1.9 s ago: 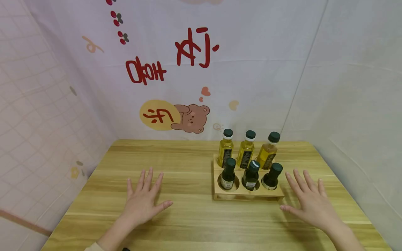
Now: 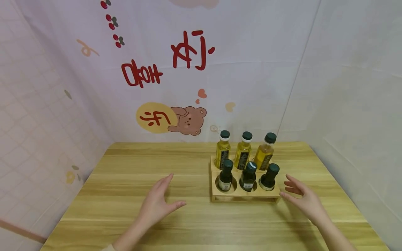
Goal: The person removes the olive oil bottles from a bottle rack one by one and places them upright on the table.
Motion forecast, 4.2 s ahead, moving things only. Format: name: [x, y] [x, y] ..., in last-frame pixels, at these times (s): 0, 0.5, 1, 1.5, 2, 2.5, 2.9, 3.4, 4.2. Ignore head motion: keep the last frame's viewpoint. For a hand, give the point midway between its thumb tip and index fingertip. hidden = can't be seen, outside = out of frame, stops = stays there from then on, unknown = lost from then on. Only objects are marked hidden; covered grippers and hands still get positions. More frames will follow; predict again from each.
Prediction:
left hand: [179, 189] [186, 189] [197, 186] [207, 184] [218, 181] [223, 175] [228, 170] [230, 165] [231, 167]
right hand: [285, 184] [279, 185] [277, 187] stops

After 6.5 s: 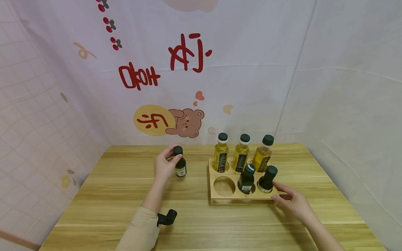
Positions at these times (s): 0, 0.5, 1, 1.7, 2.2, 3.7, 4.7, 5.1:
small dark round olive oil bottle: [180, 162] [169, 162] [161, 160] [157, 161] stops
left hand: [181, 150] [168, 149] [159, 148] [155, 149] [153, 149] [151, 153] [182, 163] [199, 166]

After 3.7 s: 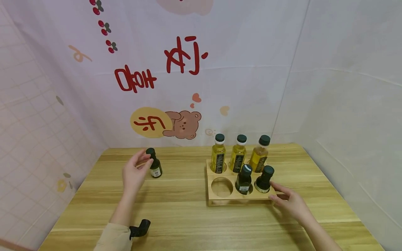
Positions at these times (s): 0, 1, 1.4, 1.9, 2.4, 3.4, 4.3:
left hand: [148, 155] [180, 164] [196, 168] [214, 171] [230, 171] [247, 171] [251, 169]

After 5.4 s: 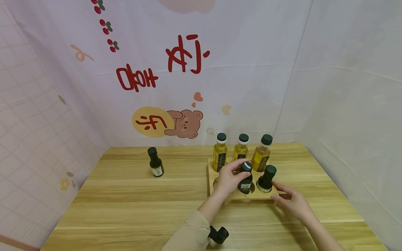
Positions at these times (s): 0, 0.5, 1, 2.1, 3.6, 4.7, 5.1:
dark square olive oil bottle with white-marked cap: [246, 178] [245, 175] [235, 172] [203, 166] [165, 176] [149, 177] [149, 177]
left hand: [251, 167] [250, 162] [239, 160] [205, 153] [165, 163] [149, 164] [148, 165]

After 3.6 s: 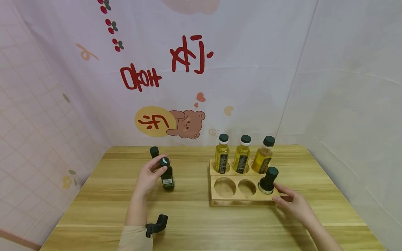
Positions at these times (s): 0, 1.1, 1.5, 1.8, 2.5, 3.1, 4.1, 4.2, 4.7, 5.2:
dark square olive oil bottle with white-marked cap: [167, 175] [151, 176] stops
left hand: [167, 162] [151, 163] [150, 164] [150, 165] [147, 163] [146, 156] [179, 160] [184, 162] [207, 168] [231, 177]

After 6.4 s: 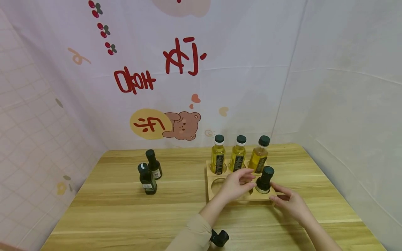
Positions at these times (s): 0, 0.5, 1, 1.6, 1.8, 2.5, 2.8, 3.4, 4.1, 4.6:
wide dark round olive oil bottle: [264, 181] [264, 181] [264, 181] [264, 181] [265, 181] [265, 181] [266, 180] [255, 178] [228, 178] [192, 182]
left hand: [256, 178] [262, 175] [267, 173] [271, 172] [272, 172] [271, 173] [273, 172] [261, 170] [231, 169] [193, 173]

